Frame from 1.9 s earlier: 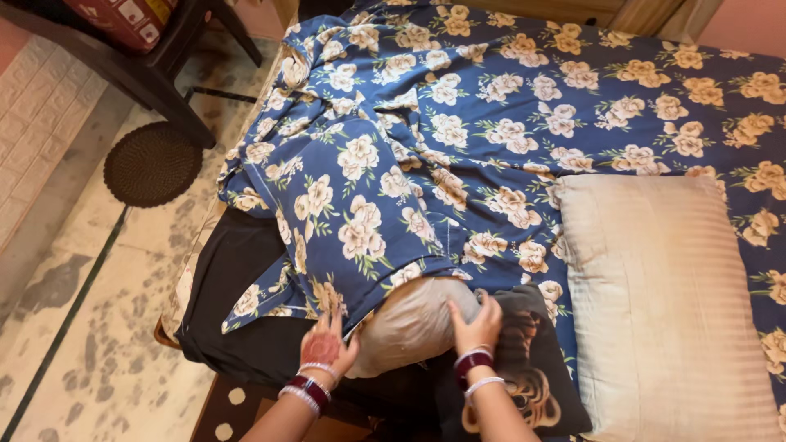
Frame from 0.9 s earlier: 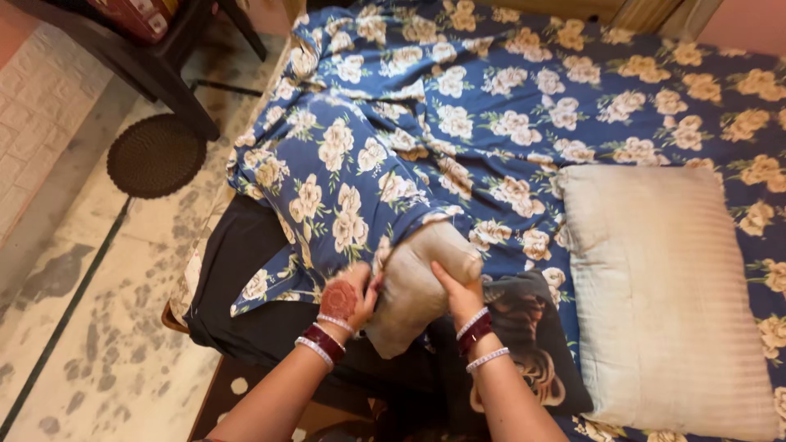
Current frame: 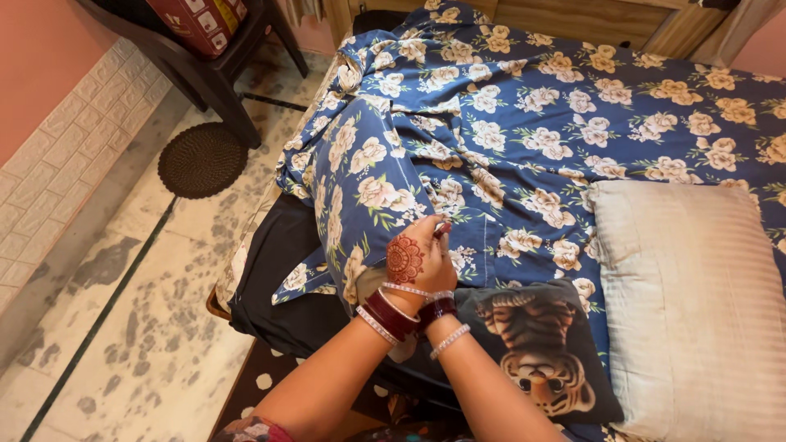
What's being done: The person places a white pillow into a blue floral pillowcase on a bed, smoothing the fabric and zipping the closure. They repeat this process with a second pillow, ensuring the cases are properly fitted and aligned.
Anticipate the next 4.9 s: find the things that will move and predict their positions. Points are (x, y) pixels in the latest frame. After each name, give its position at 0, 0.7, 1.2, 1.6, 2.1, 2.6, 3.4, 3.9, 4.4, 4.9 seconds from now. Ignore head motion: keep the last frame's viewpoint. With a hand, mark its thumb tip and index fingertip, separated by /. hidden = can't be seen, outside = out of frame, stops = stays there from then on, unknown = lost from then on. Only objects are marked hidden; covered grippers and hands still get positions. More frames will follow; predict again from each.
blue floral pillowcase: (366, 190) (411, 163) (429, 182) (436, 182) (491, 139) (507, 155) (513, 181) (546, 211) (543, 213) (562, 189)
white pillow: (399, 344) (457, 262) (440, 278) (447, 281) (491, 284) (490, 299) (454, 278) (520, 301) (517, 303) (571, 265)
left hand: (437, 234)/(442, 222) (441, 264)/(435, 222) (383, 257)/(356, 240) (395, 242)/(400, 231) (514, 226)/(520, 217) (521, 253)/(516, 235) (532, 302)/(535, 297) (485, 332)/(490, 286) (469, 312)/(430, 303) (526, 251)/(507, 266)
right hand: (409, 256)/(413, 248) (461, 238)/(468, 233) (507, 252)/(501, 248) (519, 289)/(536, 292) (467, 292)/(520, 248) (468, 296)/(521, 270) (499, 245)/(510, 237) (559, 325)/(562, 330) (548, 362)/(553, 349) (517, 324)/(539, 305)

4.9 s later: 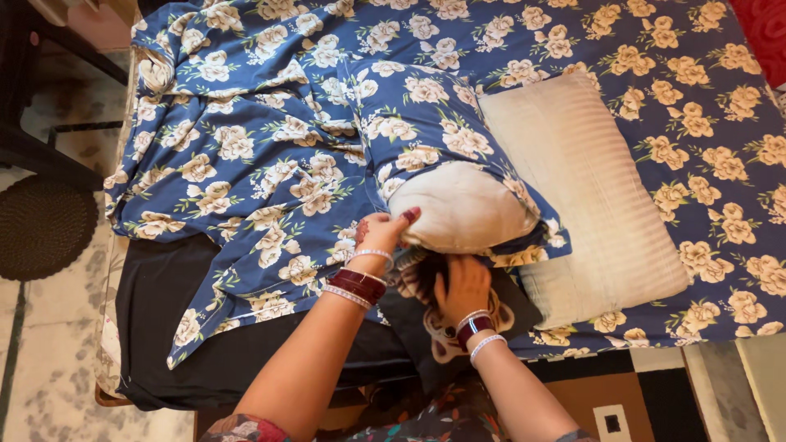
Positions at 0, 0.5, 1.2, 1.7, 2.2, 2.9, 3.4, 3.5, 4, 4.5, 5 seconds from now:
blue floral pillowcase: (430, 135) (433, 115) (448, 198) (449, 225) (463, 232) (448, 221) (441, 207) (439, 214) (435, 214) (455, 216) (445, 161)
white pillow: (461, 209) (462, 187) (417, 86) (415, 117) (531, 114) (446, 130) (429, 104) (419, 117) (445, 124) (468, 130) (449, 7)
left hand: (416, 212)/(406, 232) (411, 179)/(390, 160) (368, 50)/(377, 48) (412, 109)/(370, 81) (412, 117)/(423, 95) (303, 124)/(355, 187) (348, 98)/(342, 99) (380, 90)/(366, 83) (440, 177)/(405, 149) (445, 165)/(419, 186) (317, 70)/(343, 63)
right hand: (438, 277)/(449, 252) (430, 249)/(443, 215) (454, 101)/(484, 115) (444, 131)/(477, 133) (411, 172)/(420, 165) (515, 141)/(519, 144) (522, 108)/(525, 115) (497, 111)/(514, 118) (473, 92)/(483, 100) (510, 103)/(539, 118) outside

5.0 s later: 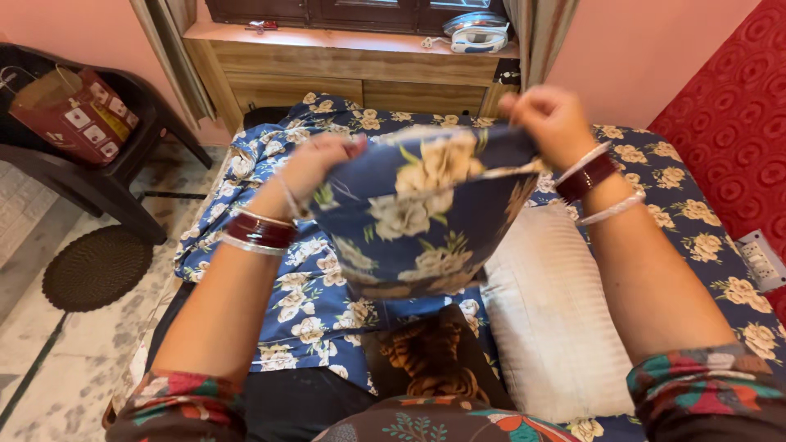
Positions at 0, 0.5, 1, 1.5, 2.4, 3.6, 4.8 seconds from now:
blue floral pillowcase: (418, 215) (427, 310) (412, 288) (409, 277) (379, 315) (373, 214) (407, 249)
white pillow: (424, 133) (422, 265) (424, 365) (418, 360) (418, 376) (370, 126) (421, 162)
left hand: (350, 154)/(364, 152) (374, 292)/(366, 296) (387, 332)/(378, 340) (413, 316)/(401, 289) (315, 437)/(317, 434) (242, 191)/(242, 185) (373, 186)/(367, 178)
right hand: (509, 104)/(521, 126) (475, 258)/(483, 264) (459, 355)/(454, 324) (440, 318)/(446, 313) (488, 359)/(480, 341) (499, 108)/(499, 111) (466, 171)/(471, 162)

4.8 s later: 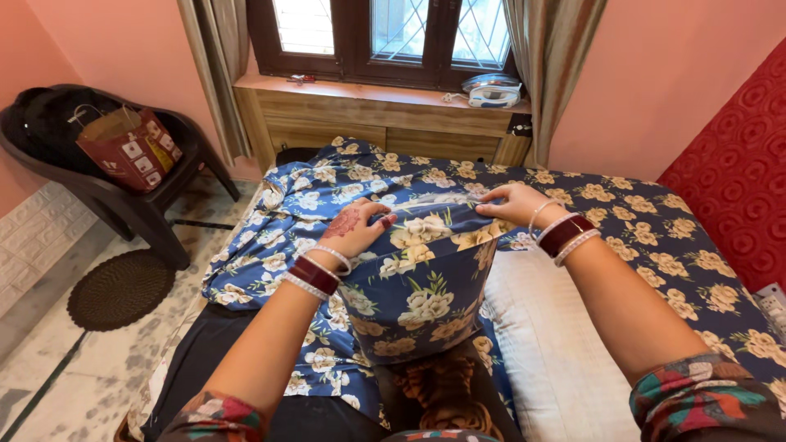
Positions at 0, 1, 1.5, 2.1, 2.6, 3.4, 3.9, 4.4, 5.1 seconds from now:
blue floral pillowcase: (420, 280) (422, 285) (424, 300) (414, 292) (421, 285) (386, 266) (384, 287) (379, 277) (381, 286)
left hand: (392, 219)/(387, 212) (393, 237)/(374, 248) (356, 275)/(361, 277) (355, 249)/(359, 258) (357, 313)/(339, 244) (287, 318)/(290, 333) (381, 320)/(367, 294) (382, 278)/(375, 259) (280, 277)/(271, 267)
right hand: (478, 210)/(483, 203) (481, 222)/(489, 222) (492, 238)/(487, 241) (491, 262)/(475, 227) (509, 229)/(503, 220) (404, 188)/(406, 188) (489, 332)/(490, 338) (485, 318)/(494, 318) (362, 268)/(374, 243)

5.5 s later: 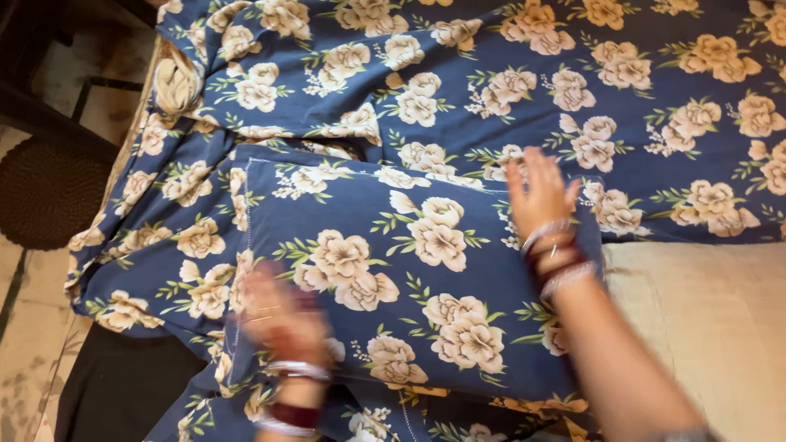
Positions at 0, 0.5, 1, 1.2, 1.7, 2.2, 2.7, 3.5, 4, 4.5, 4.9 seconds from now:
blue floral pillowcase: (411, 276) (433, 289) (403, 287) (381, 334) outside outside outside outside outside outside outside
left hand: (301, 298)/(265, 268) (294, 308)/(254, 278) (199, 318)/(210, 330) (107, 420)/(142, 418) outside unknown
right hand: (509, 164)/(526, 145) (569, 234)/(612, 227) (596, 311)/(610, 340) (568, 333)/(548, 333) outside/(438, 435) outside outside outside outside outside outside

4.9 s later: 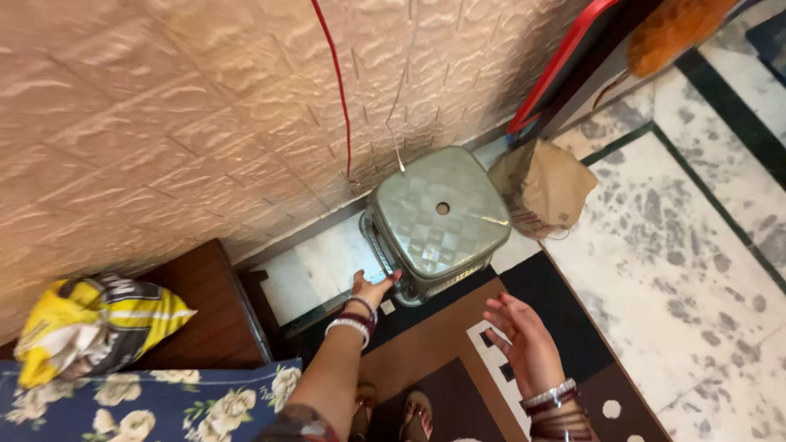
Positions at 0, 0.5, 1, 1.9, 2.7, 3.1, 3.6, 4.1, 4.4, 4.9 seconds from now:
blue floral pillowcase: (147, 411) (147, 411) (147, 411) (147, 411) (162, 331) (180, 308) (303, 195) (254, 218) (193, 199) (193, 199)
green plastic stool: (438, 219) (428, 186) (380, 208) (308, 220) (260, 209) (260, 209) (260, 209) (260, 209) (260, 209) hidden
left hand: (400, 273)/(357, 270) (406, 215)/(370, 224) (352, 240)/(345, 232) (286, 259)/(258, 246) (66, 374)/(78, 413) (65, 397)/(105, 359) (197, 302)/(234, 293) outside outside outside
right hand: (517, 304)/(502, 297) (462, 297)/(454, 294) (438, 278)/(432, 275) (349, 282)/(361, 256) (250, 332)/(257, 323) (227, 309)/(223, 291) (318, 189)/(315, 156) (189, 340)/(190, 317) outside outside

